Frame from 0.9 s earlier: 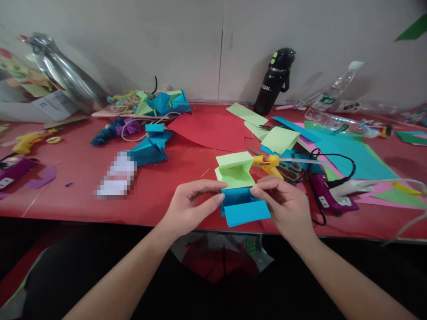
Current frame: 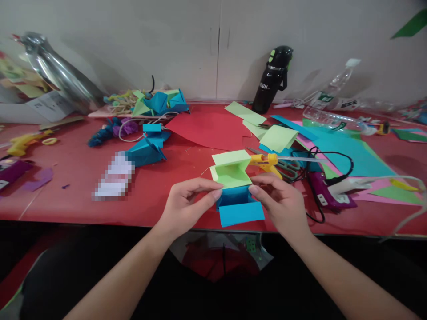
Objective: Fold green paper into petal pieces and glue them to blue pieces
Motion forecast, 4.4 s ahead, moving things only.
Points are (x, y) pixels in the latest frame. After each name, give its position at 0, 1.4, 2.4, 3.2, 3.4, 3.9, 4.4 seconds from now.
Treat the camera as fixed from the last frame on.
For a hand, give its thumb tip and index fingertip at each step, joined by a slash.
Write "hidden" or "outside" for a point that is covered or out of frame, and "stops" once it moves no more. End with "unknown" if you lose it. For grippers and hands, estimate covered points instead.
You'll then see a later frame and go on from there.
joined green and blue folded paper petals: (236, 188) (233, 193) (236, 200) (232, 197) (233, 200) (239, 199) (242, 206)
left hand: (221, 195)/(223, 189) (220, 198)/(223, 194) (217, 195)/(226, 198) (216, 198)/(220, 199) (224, 204)/(224, 206) (224, 203)/(228, 195) (223, 212)/(230, 191)
right hand: (250, 188)/(250, 181) (249, 195)/(250, 200) (249, 212)/(245, 193) (244, 204)/(240, 201) (240, 203)/(239, 203) (244, 196)/(240, 199) (254, 202)/(247, 203)

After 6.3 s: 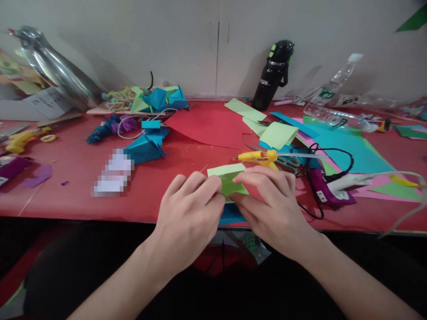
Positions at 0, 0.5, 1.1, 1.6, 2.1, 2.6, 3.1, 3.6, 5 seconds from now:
joined green and blue folded paper petals: (228, 193) (230, 187) (228, 191) (228, 192) (232, 202) stops
left hand: (220, 198)/(219, 206) (210, 192)/(217, 194) (211, 195)/(215, 203) (212, 196)/(220, 201) (222, 198)/(235, 197) (230, 196)/(240, 187) (230, 197)/(241, 189) (226, 197)/(232, 196) (224, 199)/(226, 210)
right hand: (239, 199)/(235, 202) (258, 188)/(251, 173) (248, 194)/(242, 180) (246, 193)/(240, 182) (243, 192)/(238, 189) (242, 190)/(243, 193) (242, 191)/(243, 193) (238, 201)/(235, 194) (238, 197)/(236, 203)

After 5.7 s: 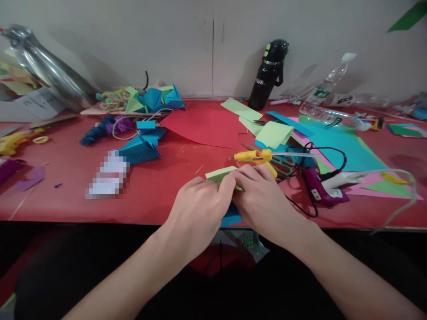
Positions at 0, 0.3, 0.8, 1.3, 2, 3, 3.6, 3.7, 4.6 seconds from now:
joined green and blue folded paper petals: (230, 196) (228, 195) (228, 192) (224, 188) (224, 194) (220, 189) (223, 197) (222, 195) (224, 192)
left hand: (211, 197)/(227, 192) (211, 192)/(224, 192) (214, 191)/(222, 193) (217, 186)/(220, 196) (221, 195)/(223, 197) (214, 182)/(216, 181) (222, 195)/(223, 190) (222, 194)/(221, 188) (221, 196)/(218, 190)
right hand: (231, 194)/(227, 197) (230, 191)/(229, 194) (234, 188)/(236, 196) (230, 195)/(229, 188) (241, 198)/(230, 198) (237, 187)/(232, 187) (239, 189)/(239, 193) (240, 188)/(238, 192) (239, 216)/(236, 171)

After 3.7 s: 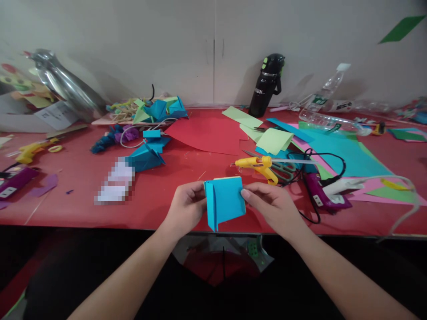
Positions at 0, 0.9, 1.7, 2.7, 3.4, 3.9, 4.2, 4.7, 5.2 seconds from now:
joined green and blue folded paper petals: (224, 201) (226, 198) (228, 198) (230, 200) (227, 209) (219, 198) (217, 190) (225, 192) (224, 194)
left hand: (224, 200)/(224, 194) (223, 201)/(221, 196) (225, 202)/(222, 199) (226, 209)/(224, 202) (227, 207)/(228, 202) (216, 198)/(216, 203) (205, 196)/(204, 206) (223, 198)/(224, 203) (217, 191)/(216, 206)
right hand: (241, 194)/(240, 198) (241, 222)/(237, 178) (243, 222)/(238, 179) (245, 222)/(240, 179) (245, 227)/(238, 185) (239, 224)/(235, 190) (232, 212)/(236, 214) (231, 207)/(233, 213) (232, 205)/(236, 212)

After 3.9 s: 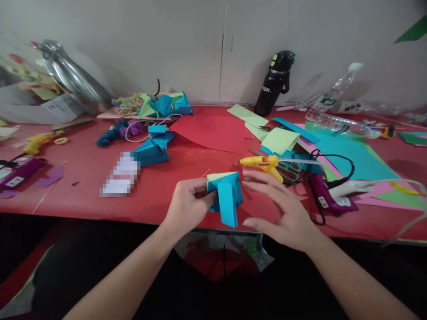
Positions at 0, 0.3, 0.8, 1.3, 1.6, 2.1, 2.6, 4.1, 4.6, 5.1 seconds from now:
joined green and blue folded paper petals: (225, 195) (223, 187) (231, 189) (230, 191) (231, 190) (220, 182) (228, 180) (217, 181) (214, 180) (212, 177)
left hand: (222, 195)/(221, 200) (210, 192)/(209, 202) (229, 196)/(230, 201) (223, 188)/(221, 203) (224, 187)/(223, 199) (224, 202)/(230, 199) (204, 181)/(195, 161) (211, 199)/(218, 192) (224, 197)/(223, 196) (228, 189)/(226, 193)
right hand: (244, 221)/(242, 187) (239, 209)/(242, 211) (237, 204)/(239, 210) (238, 203)/(241, 210) (240, 201)/(242, 207) (241, 199)/(243, 205) (247, 195)/(248, 201) (239, 197)/(239, 200) (237, 197)/(234, 197) (220, 164)/(211, 162)

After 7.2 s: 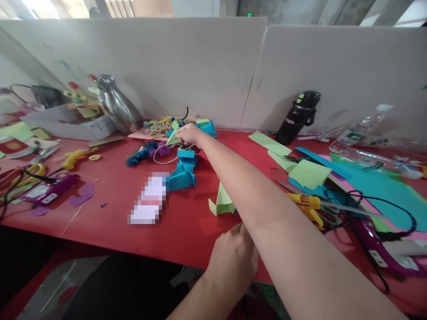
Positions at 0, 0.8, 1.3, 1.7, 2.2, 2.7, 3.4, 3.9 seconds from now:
joined green and blue folded paper petals: (225, 201) (236, 201) (236, 200) (238, 199) (238, 198) (235, 199) (231, 201) (231, 201)
green folded paper petal: (174, 134) (310, 196) (290, 234) (280, 212) (278, 203) stops
yellow hot glue gun: (307, 204) (307, 204) (307, 204) (307, 204) (307, 204) (307, 201) (313, 234) (291, 231)
left hand: (249, 243)/(255, 237) (252, 226)/(249, 219) (247, 217)/(249, 222) (248, 218)/(248, 224) (248, 217)/(247, 222) (247, 214)/(245, 221) (242, 217)/(241, 224) (242, 220)/(240, 225)
right hand: (171, 133)/(172, 135) (305, 247)/(289, 220) (296, 261)/(291, 264) (272, 233)/(273, 243) (266, 225)/(267, 235) (297, 212)/(309, 205) (299, 242)/(287, 230) (283, 238)/(273, 231)

